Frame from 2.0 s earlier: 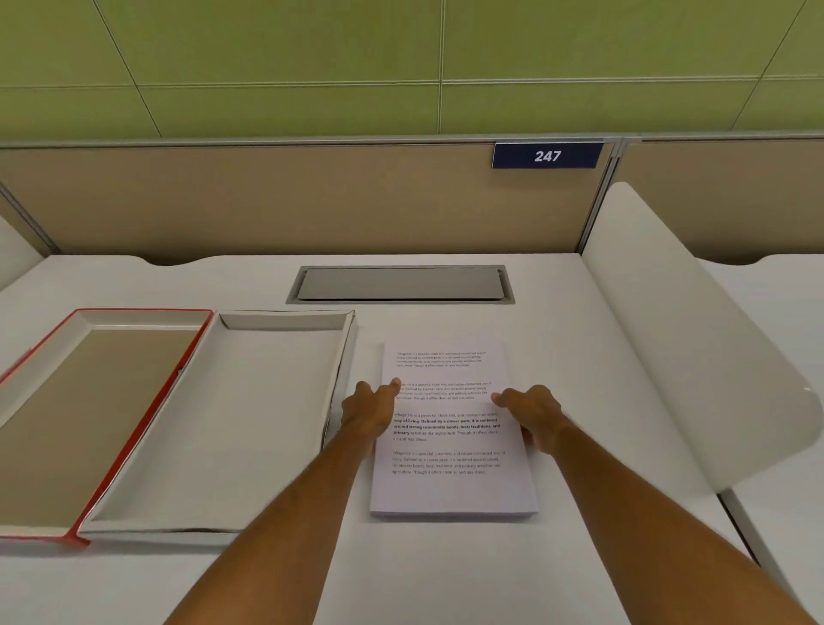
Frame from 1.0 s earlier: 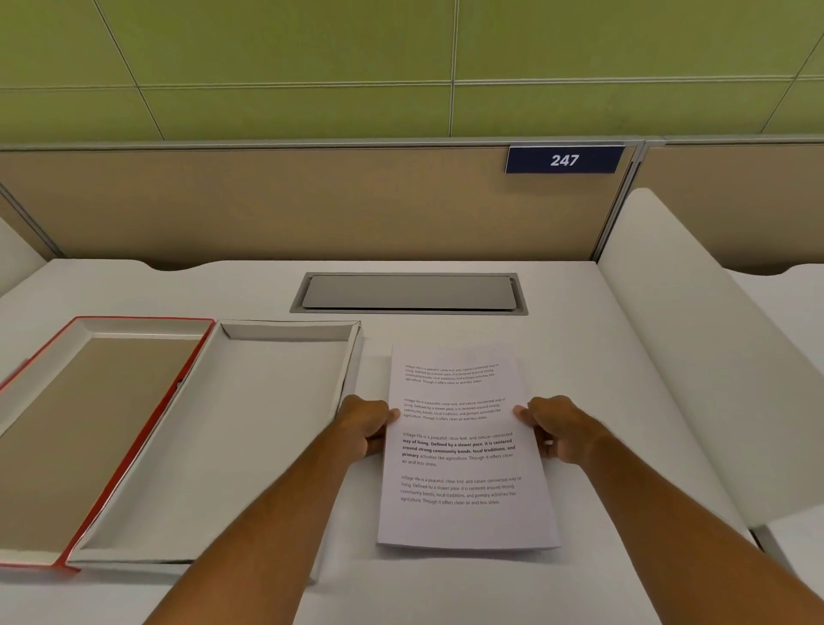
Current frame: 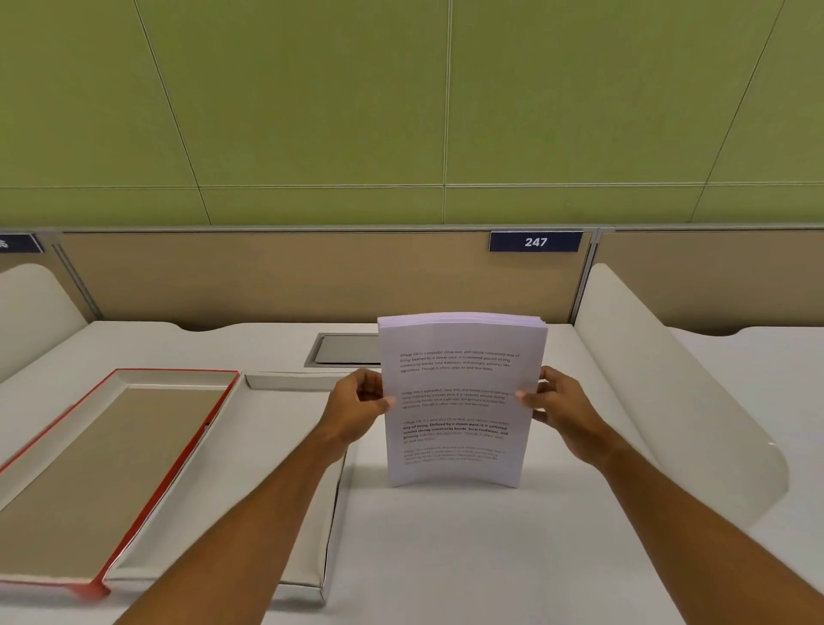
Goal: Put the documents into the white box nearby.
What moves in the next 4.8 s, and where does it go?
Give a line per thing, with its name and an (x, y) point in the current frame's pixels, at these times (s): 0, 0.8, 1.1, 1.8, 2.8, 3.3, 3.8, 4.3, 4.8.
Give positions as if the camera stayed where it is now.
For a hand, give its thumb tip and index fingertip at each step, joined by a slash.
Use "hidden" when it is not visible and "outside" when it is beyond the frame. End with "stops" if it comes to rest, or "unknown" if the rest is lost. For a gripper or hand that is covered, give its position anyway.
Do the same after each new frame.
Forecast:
stack of printed documents: (460, 402) (456, 399) (457, 398) (458, 398) (425, 376) (298, 412) (277, 454) (278, 464) (277, 468)
left hand: (394, 394)/(390, 385) (389, 303)/(402, 327) (396, 333)/(397, 338) (391, 384)/(386, 372) (344, 363)/(343, 352) (230, 393)/(229, 392) (221, 428)/(214, 422) (227, 434)/(225, 427) (239, 400)/(241, 422)
right hand: (516, 388)/(512, 377) (523, 303)/(505, 331) (519, 334)/(503, 334) (518, 398)/(515, 387) (489, 363)/(481, 354) (356, 387)/(358, 394) (320, 425)/(327, 427) (321, 431)/(320, 431) (316, 433)/(323, 436)

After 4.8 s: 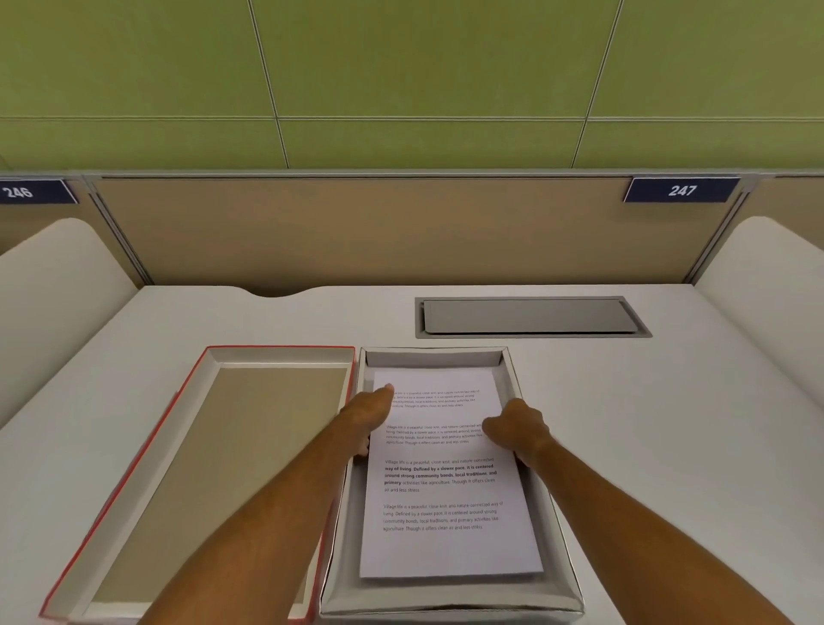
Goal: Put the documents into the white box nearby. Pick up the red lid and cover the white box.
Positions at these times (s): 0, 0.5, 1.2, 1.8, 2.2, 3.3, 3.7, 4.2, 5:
stack of printed documents: (443, 461) (443, 460) (440, 462) (439, 462) (443, 462) (438, 487) stops
red box lid: (237, 469) (237, 469) (237, 469) (237, 469) (237, 469) (237, 469) (237, 469) (231, 469) (248, 391)
left hand: (391, 386)/(382, 409) (380, 367)/(377, 409) (401, 569)/(388, 459) (432, 547)/(388, 461) (362, 396)/(379, 448) (391, 462)/(335, 401) (337, 479)/(298, 426) (309, 479)/(310, 480) (53, 324)/(67, 347)
right hand: (490, 423)/(497, 426) (487, 409)/(493, 426) (496, 577)/(486, 467) (482, 571)/(495, 454) (479, 404)/(471, 426) (420, 469)/(447, 383) (375, 480)/(415, 398) (359, 476)/(414, 405) (342, 425)/(319, 435)

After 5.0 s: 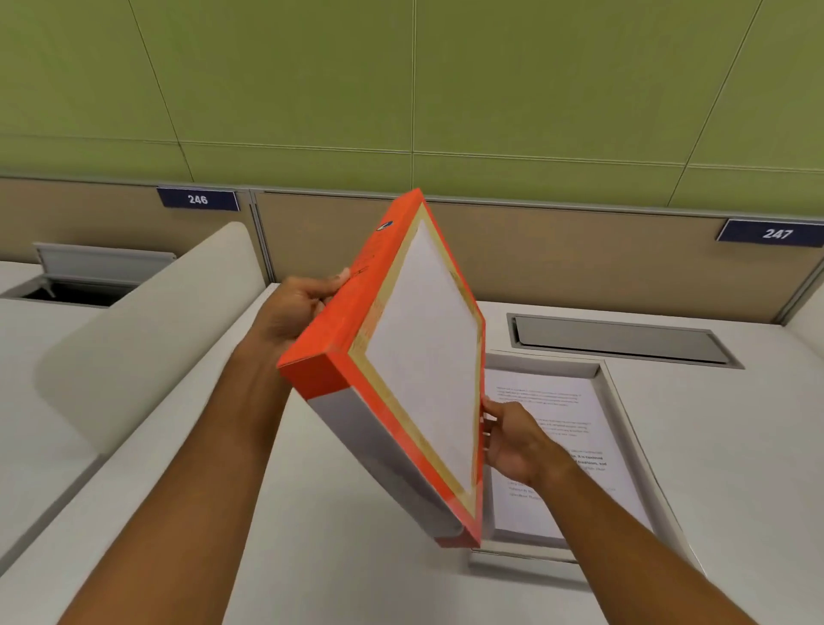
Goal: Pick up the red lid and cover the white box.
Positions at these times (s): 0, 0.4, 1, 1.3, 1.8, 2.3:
red box lid: (415, 361) (471, 388) (549, 436) (556, 439) (552, 450) (551, 455)
left hand: (347, 281)/(368, 295) (381, 348)/(386, 361) (477, 422)/(464, 432) (486, 427)/(473, 437) (486, 432)/(474, 442) (475, 424)/(467, 426)
right hand: (485, 400)/(464, 406) (568, 396)/(551, 404) (646, 424)/(634, 433) (649, 424)/(637, 434) (646, 440)/(638, 452) (640, 434)/(642, 442)

